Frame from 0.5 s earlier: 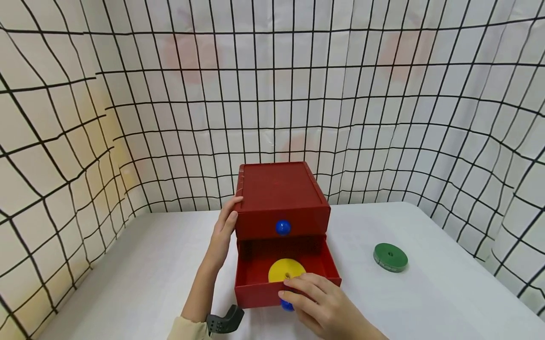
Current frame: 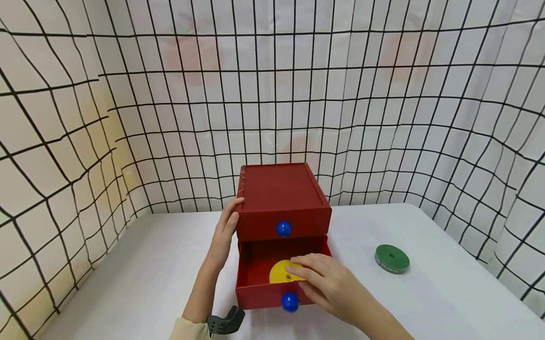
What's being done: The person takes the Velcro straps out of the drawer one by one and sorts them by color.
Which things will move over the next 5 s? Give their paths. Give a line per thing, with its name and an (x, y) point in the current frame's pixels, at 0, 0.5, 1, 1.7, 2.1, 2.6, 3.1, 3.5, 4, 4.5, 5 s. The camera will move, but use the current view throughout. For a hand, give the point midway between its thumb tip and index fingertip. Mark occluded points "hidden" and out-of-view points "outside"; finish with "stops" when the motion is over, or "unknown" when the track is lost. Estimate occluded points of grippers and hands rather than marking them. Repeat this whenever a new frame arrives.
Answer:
yellow Velcro strap roll: (285, 274) (285, 274) (285, 274) (287, 277) (286, 276) (290, 270) (301, 261) (312, 260) (326, 254) (351, 261) (380, 267)
right hand: (295, 277) (293, 268) (286, 276) (292, 285) (291, 283) (286, 279) (296, 266) (306, 265) (322, 258) (347, 265) (375, 270)

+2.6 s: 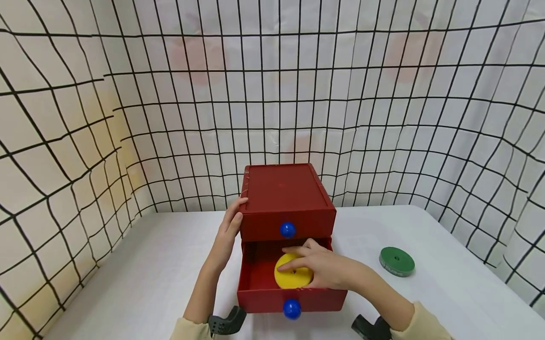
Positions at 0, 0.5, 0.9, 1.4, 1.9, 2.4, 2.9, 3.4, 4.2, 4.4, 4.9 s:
yellow Velcro strap roll: (293, 271) (305, 262) (315, 262) (328, 255) (354, 263) (383, 269) (404, 278) (407, 289) (404, 293) stops
right hand: (289, 280) (299, 267) (309, 267) (326, 260) (351, 268) (380, 273) (399, 273) (402, 281) (397, 286) (397, 288) (394, 285)

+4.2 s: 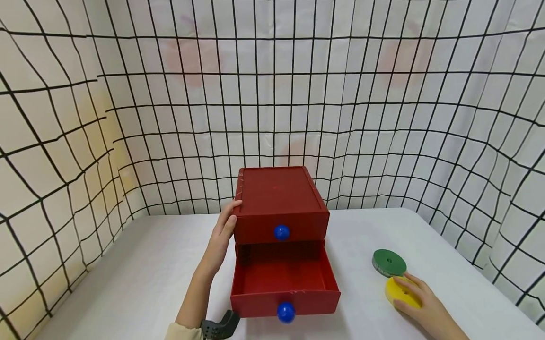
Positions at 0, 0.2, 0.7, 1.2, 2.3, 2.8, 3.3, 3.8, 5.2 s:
red middle drawer with blue knob: (284, 295) (284, 295) (284, 295) (284, 295) (284, 295) (285, 293) (286, 291) (286, 285) (280, 256)
right hand: (394, 288) (395, 289) (391, 286) (382, 280) (336, 290) (327, 292) (327, 287) (327, 281) (313, 250)

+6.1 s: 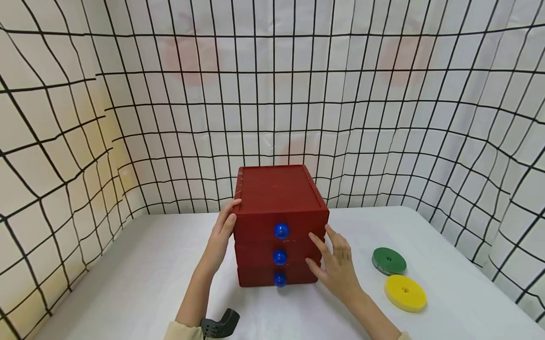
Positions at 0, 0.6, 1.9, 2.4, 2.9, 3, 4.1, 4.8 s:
red bottom drawer with blue knob: (278, 276) (278, 276) (278, 276) (278, 276) (279, 278) (280, 279) (283, 297) (286, 310)
right hand: (312, 248) (303, 264) (283, 291) (281, 286) (281, 290) (281, 291) (286, 329) outside

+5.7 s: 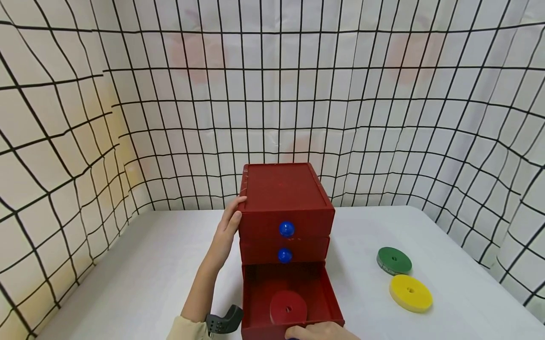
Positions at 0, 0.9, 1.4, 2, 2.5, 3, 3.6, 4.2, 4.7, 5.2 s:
red Velcro strap roll: (288, 308) (288, 308) (288, 308) (288, 308) (285, 307) (280, 307) (281, 307) (291, 293) (309, 290) (338, 290)
right hand: outside outside (294, 326) (290, 314) (288, 311) (287, 314) (285, 315) (295, 297) (310, 294) (338, 296)

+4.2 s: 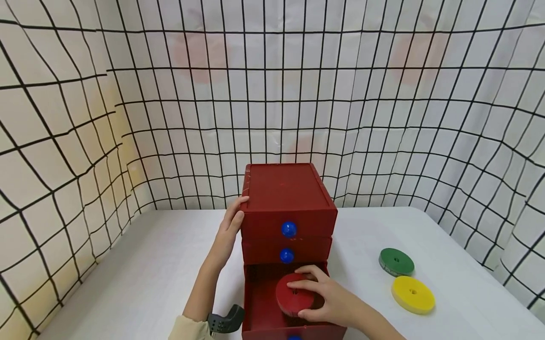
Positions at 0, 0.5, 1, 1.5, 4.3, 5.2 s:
red Velcro strap roll: (295, 294) (313, 290) (342, 290) (376, 296) (438, 330) (444, 329)
right hand: (296, 298) (312, 295) (341, 297) (371, 301) (429, 323) (370, 303)

